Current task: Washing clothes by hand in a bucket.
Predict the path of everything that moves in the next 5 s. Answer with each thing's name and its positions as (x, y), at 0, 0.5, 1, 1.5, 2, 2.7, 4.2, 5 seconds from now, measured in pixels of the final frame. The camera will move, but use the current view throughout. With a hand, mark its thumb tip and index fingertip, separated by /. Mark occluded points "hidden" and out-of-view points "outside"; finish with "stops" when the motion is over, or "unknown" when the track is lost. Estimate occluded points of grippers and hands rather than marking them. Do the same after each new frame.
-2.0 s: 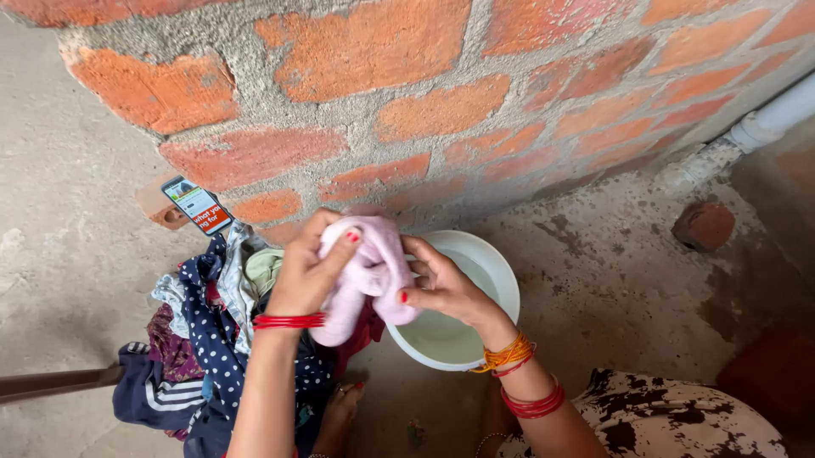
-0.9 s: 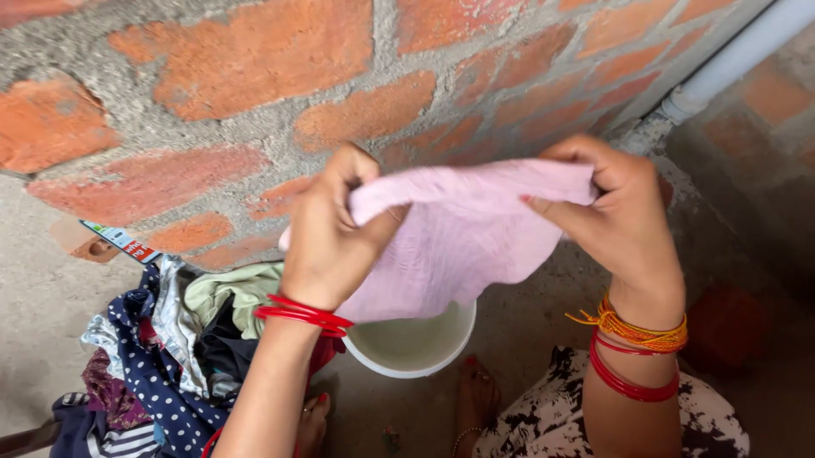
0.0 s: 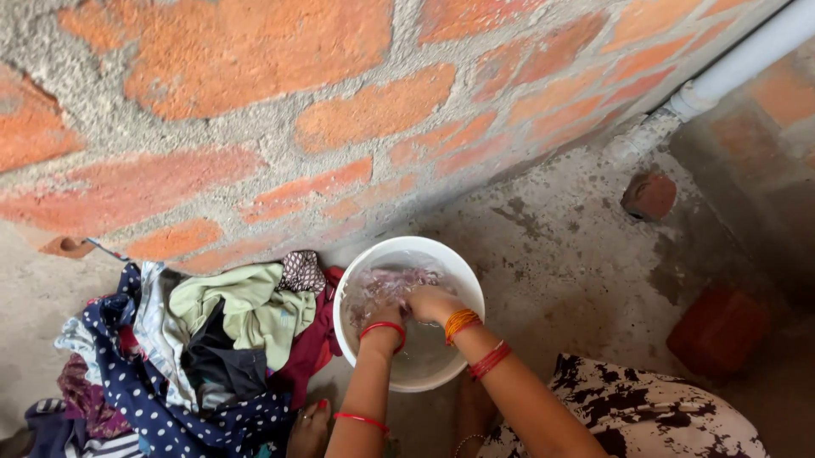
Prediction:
small pink cloth: (397, 285) (416, 271) (437, 253) (417, 242) (389, 284) (406, 285) (415, 282) (411, 312)
left hand: (398, 319)/(397, 306) (372, 263)/(383, 240) (432, 282)/(415, 211) (424, 213)/(415, 171) (385, 321)/(380, 284) (385, 267)/(384, 267) (391, 287)/(379, 272) (388, 308)/(385, 298)
right hand: (415, 307)/(410, 303) (449, 244)/(455, 232) (463, 221)/(471, 216) (409, 290)/(405, 234) (407, 300)/(405, 293) (422, 279)/(417, 262) (421, 272)/(430, 254) (420, 293)/(413, 290)

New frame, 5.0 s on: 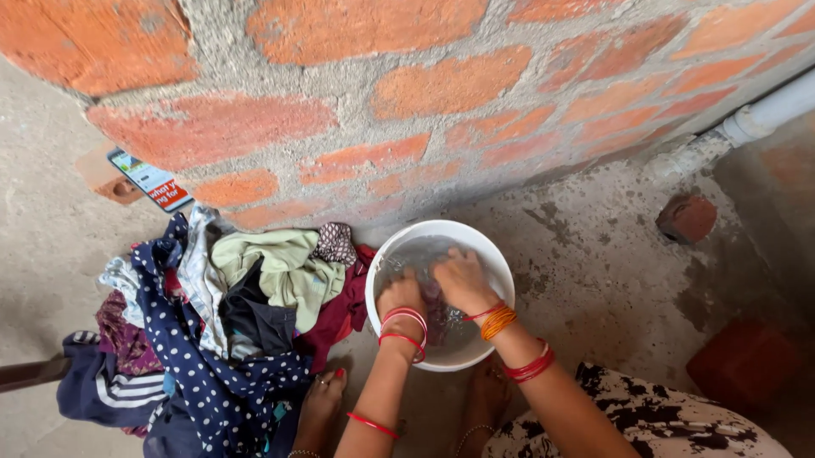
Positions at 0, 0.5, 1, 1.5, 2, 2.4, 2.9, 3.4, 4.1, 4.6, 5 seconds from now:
small pink cloth: (434, 303) (436, 317) (443, 287) (465, 280) (476, 285) (476, 286) (476, 287) (474, 286) (473, 287) (459, 281) (438, 271)
left hand: (412, 296)/(409, 286) (430, 307)/(427, 287) (427, 241)/(454, 260) (438, 251)/(445, 253) (449, 255)/(466, 251) (446, 260)/(471, 273) (449, 263)/(469, 281) (445, 263)/(468, 279) (446, 264)/(467, 278) (411, 246)/(413, 252) (411, 205)/(403, 229)
right hand: (446, 285)/(439, 282) (441, 301)/(447, 287) (453, 299)/(442, 281) (495, 250)/(486, 233) (481, 264)/(487, 236) (483, 246)/(486, 249) (493, 243)/(487, 259) (492, 244)/(485, 257) (491, 245)/(483, 257) (509, 231)/(515, 235) (477, 268)/(477, 265)

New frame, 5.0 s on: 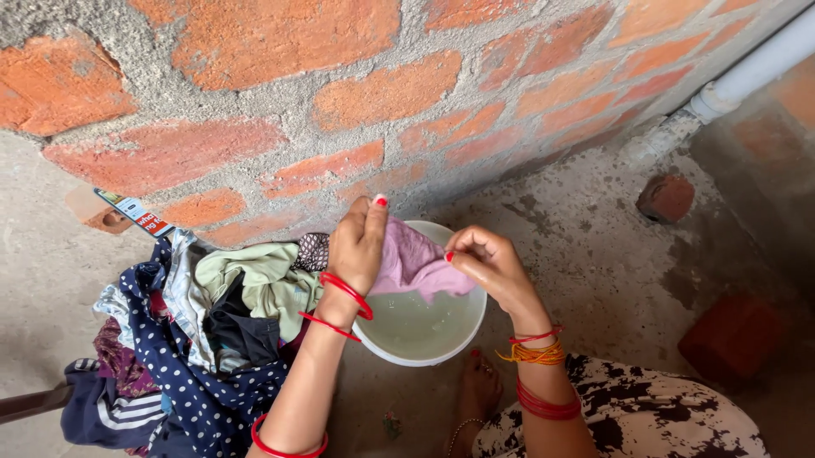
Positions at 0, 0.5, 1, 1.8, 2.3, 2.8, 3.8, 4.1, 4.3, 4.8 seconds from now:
small pink cloth: (414, 262) (435, 253) (423, 253) (423, 267) (443, 269) (427, 281) (411, 275) (436, 276) (397, 276) (404, 276)
left hand: (380, 201)/(377, 224) (438, 293)/(432, 241) (399, 233)/(403, 219) (414, 268)/(391, 258) (427, 247)/(452, 244) (405, 256)/(431, 247) (402, 256)/(424, 255) (413, 258)/(438, 252) (387, 252)/(403, 260) (392, 249)/(409, 257)
right hand: (452, 257)/(453, 254) (441, 253)/(441, 237) (467, 260)/(461, 222) (429, 268)/(425, 256) (418, 215)/(436, 235) (407, 219)/(421, 237) (400, 267)/(411, 273) (410, 220)/(426, 234) (390, 272)/(396, 265) (388, 280)/(400, 270)

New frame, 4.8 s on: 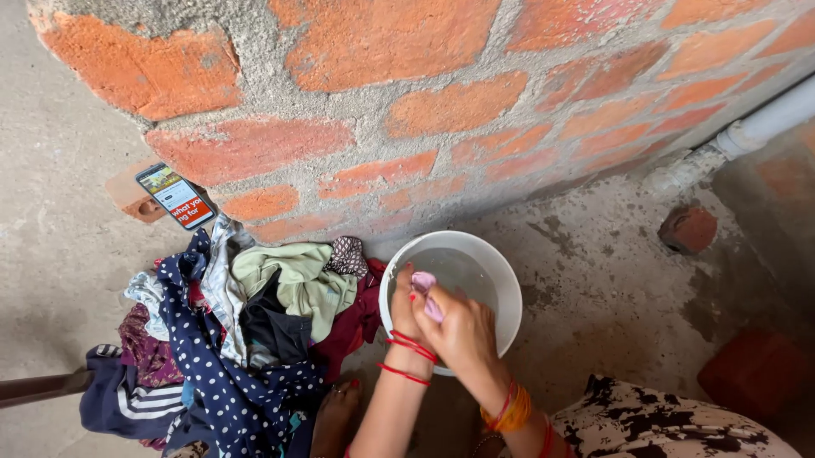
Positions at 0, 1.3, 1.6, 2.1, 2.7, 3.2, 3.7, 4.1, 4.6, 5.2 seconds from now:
small pink cloth: (427, 293) (465, 314) (479, 288) (448, 287) (456, 273) (428, 272) (423, 255) (420, 257) (432, 273) (419, 259)
left hand: (412, 264)/(429, 273) (440, 268)/(464, 277) (479, 276)/(490, 272) (425, 238)/(448, 243) (437, 287)/(437, 294) (420, 300)/(408, 296) (433, 248)/(448, 246) (424, 247)/(453, 239) (420, 246)/(450, 236) (433, 254)/(449, 245)
right hand: (417, 296)/(427, 287) (446, 269)/(461, 276) (476, 242)/(463, 229) (483, 273)/(461, 274) (462, 267)/(455, 238) (441, 293)/(442, 293) (403, 263)/(411, 249) (416, 246)/(432, 247) (396, 236)/(419, 239) (392, 256)/(425, 266)

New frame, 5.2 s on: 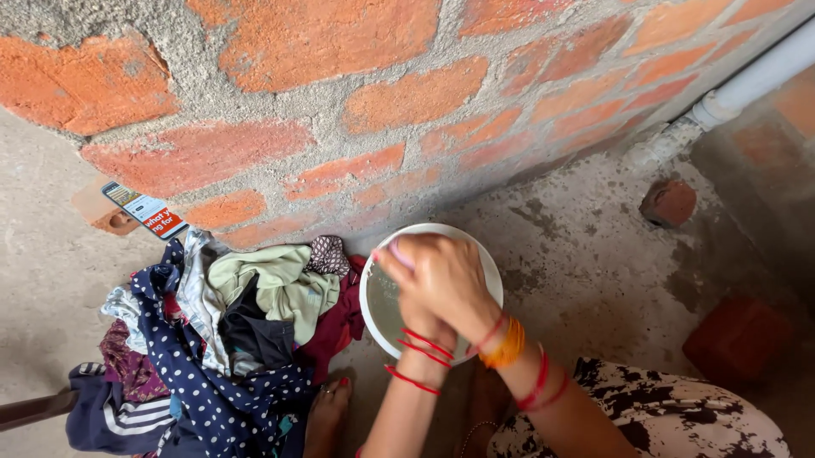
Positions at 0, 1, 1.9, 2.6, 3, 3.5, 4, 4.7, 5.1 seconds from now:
small pink cloth: (405, 257) (432, 273) (416, 303) (430, 285) (378, 284) (381, 269) (389, 269) (437, 300) (437, 310)
left hand: (421, 251)/(437, 240) (424, 262)/(409, 208) (420, 306)/(416, 292) (380, 236)/(383, 247) (369, 254)/(388, 253) (355, 259)/(378, 261) (377, 259)/(392, 270) (412, 257)/(436, 259) (414, 258)/(434, 260)
right hand: (375, 257)/(411, 264) (417, 256)/(446, 249) (438, 279)/(439, 281) (463, 276)/(470, 266) (367, 281)/(381, 269) (345, 288)/(371, 296) (370, 289)/(396, 303) (412, 218)/(421, 247) (412, 233)/(433, 262)

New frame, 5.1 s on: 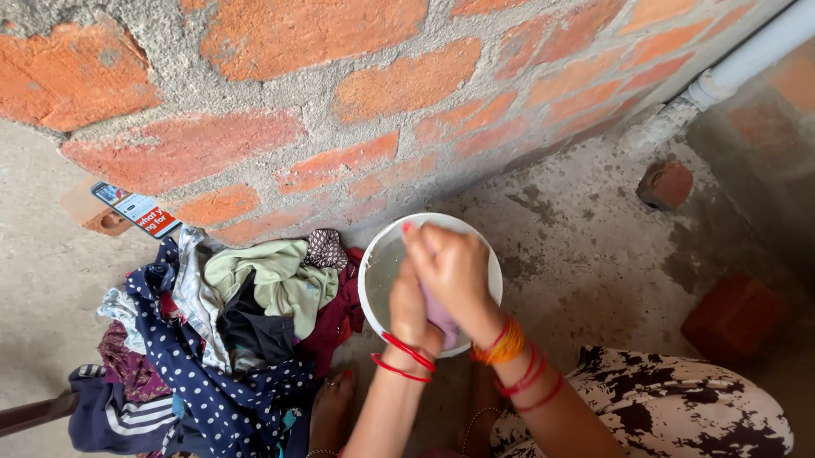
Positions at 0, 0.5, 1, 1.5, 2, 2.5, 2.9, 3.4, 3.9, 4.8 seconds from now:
small pink cloth: (437, 305) (438, 316) (419, 263) (405, 265) (398, 269) (445, 259) (426, 279) (412, 290) (413, 285) (432, 272)
left hand: (413, 253)/(433, 255) (416, 256)/(437, 253) (409, 256)/(432, 262) (393, 254)/(414, 259) (389, 246)/(411, 259) (451, 270)/(460, 273) (420, 258)/(420, 256) (397, 281)/(396, 277) (401, 261)/(388, 272) (397, 243)/(422, 241)
right hand: (410, 228)/(432, 257) (410, 245)/(433, 270) (406, 273)/(427, 294) (388, 283)/(414, 299) (376, 303)/(409, 318) (442, 220)/(444, 219) (448, 264)/(435, 229) (418, 268)/(416, 261) (425, 283)/(419, 272) (417, 219)/(431, 229)

